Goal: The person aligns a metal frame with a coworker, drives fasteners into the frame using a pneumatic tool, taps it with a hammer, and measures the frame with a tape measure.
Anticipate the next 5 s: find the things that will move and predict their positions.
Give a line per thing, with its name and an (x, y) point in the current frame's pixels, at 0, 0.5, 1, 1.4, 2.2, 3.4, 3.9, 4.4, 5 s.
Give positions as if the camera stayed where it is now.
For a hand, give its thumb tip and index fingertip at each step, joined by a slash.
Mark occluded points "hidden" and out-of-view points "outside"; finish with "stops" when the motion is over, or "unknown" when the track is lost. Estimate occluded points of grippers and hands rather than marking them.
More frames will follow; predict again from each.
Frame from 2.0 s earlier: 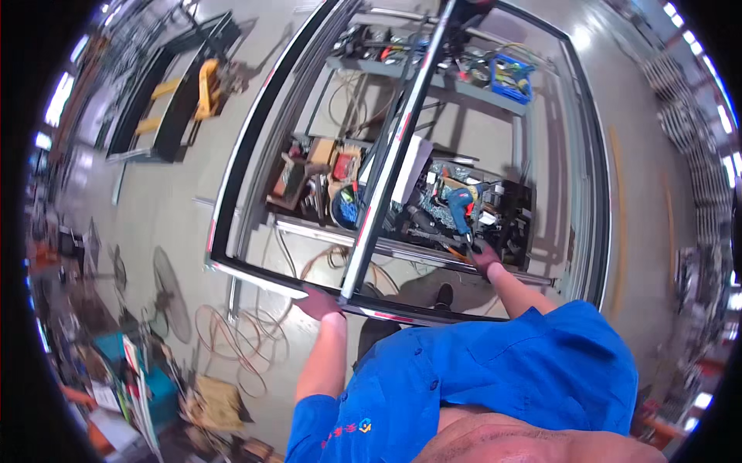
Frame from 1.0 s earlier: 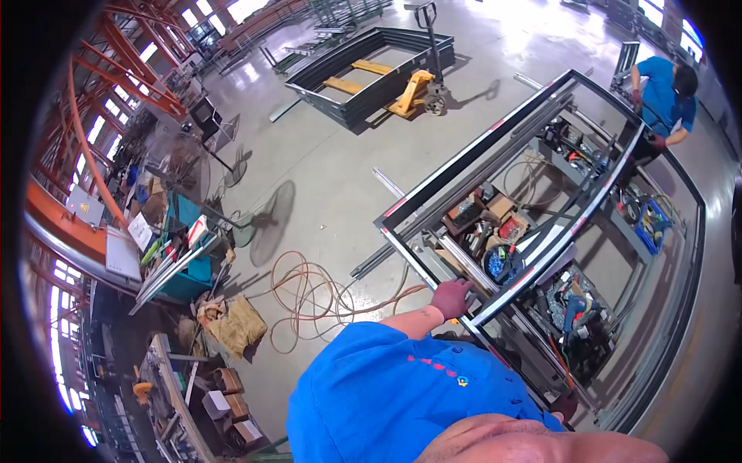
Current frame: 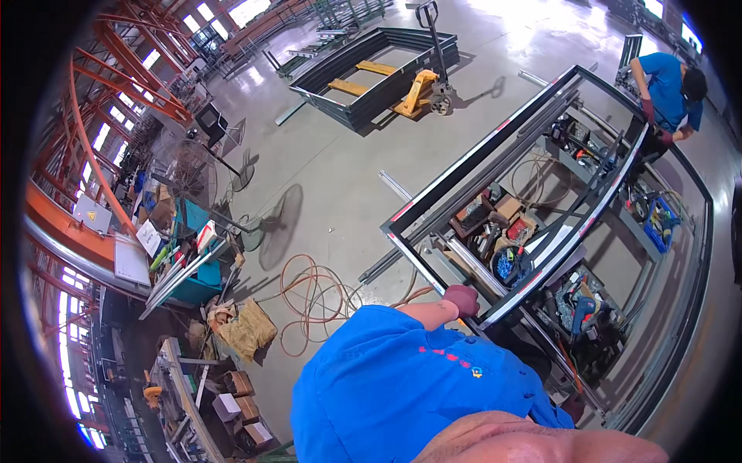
large black rectangular metal frame: (577, 234) (580, 231) (577, 231) (586, 243) (601, 249) (585, 267) (588, 266) (590, 266) (575, 247)

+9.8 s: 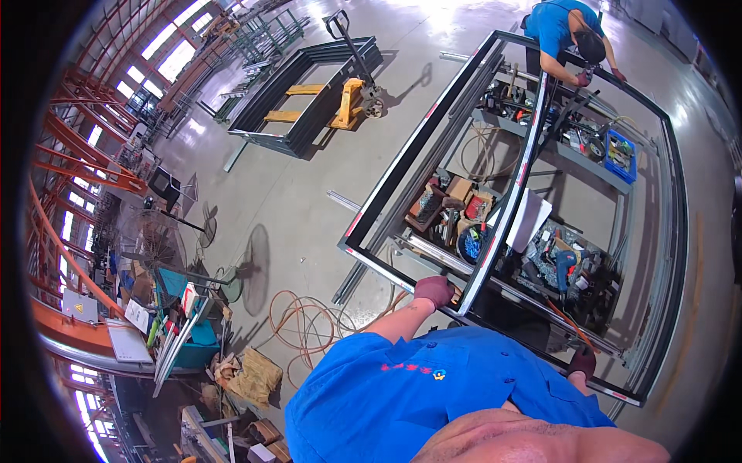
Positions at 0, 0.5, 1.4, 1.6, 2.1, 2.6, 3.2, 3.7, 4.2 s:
large black rectangular metal frame: (541, 199) (553, 192) (577, 213) (580, 215) (571, 207) (562, 197) (545, 199) stops

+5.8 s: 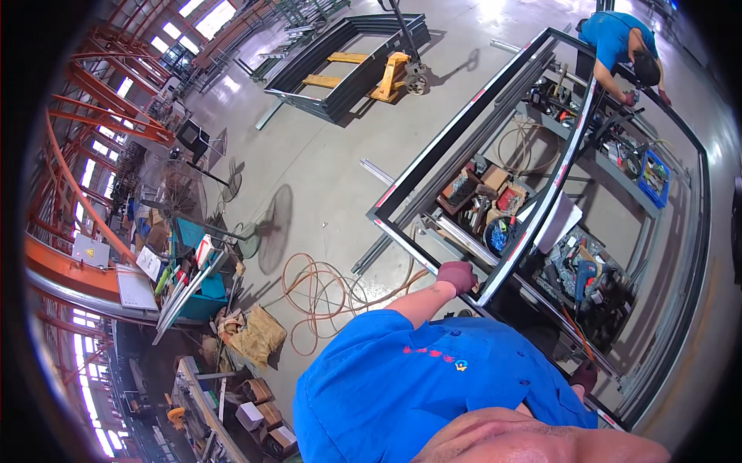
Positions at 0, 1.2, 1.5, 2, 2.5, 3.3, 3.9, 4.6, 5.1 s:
large black rectangular metal frame: (570, 200) (571, 202) (571, 202) (571, 203) (586, 204) stops

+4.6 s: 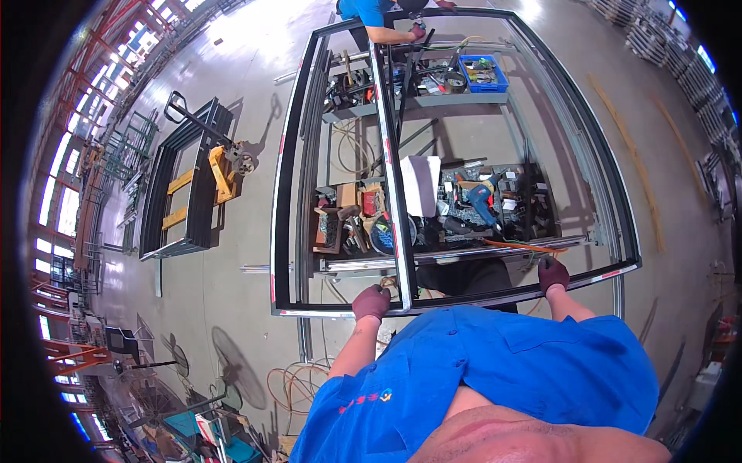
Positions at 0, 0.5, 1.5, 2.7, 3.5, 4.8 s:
large black rectangular metal frame: (430, 147) (430, 148) (420, 150) (412, 162) (412, 163) (439, 169)

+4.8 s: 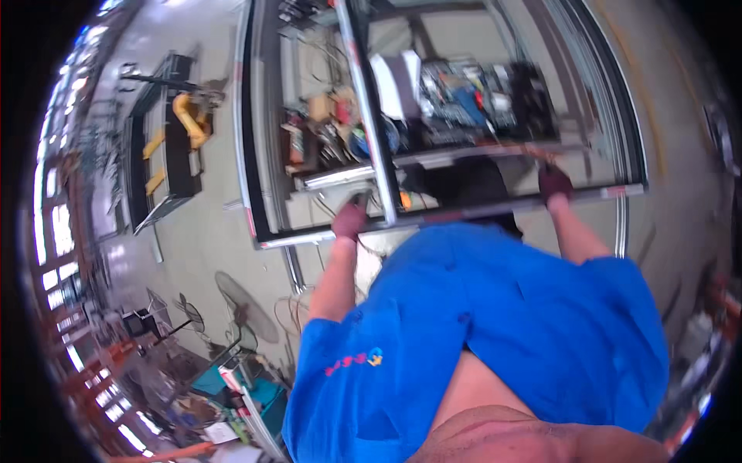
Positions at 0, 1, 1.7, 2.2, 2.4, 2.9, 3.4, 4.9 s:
large black rectangular metal frame: (417, 64) (431, 114) (438, 112) (439, 113) (437, 112) (435, 114) (426, 106) (401, 109)
black and silver metal crossbar: (361, 75) (439, 98) (464, 109) (462, 110) (458, 109) (458, 109) (459, 101) (459, 101)
left hand: (367, 198)/(359, 195) (455, 192)/(442, 184) (484, 207)/(465, 177) (482, 203)/(459, 174) (480, 199)/(462, 181) (471, 205)/(468, 186) (415, 167)/(409, 162) (374, 154)/(364, 155)
right hand: (539, 163)/(548, 170) (541, 169)/(546, 167) (540, 168)/(545, 168) (540, 167)/(544, 168) (539, 168)/(544, 168) (541, 168)/(546, 167) (541, 169)/(544, 169) (461, 140)/(462, 130)

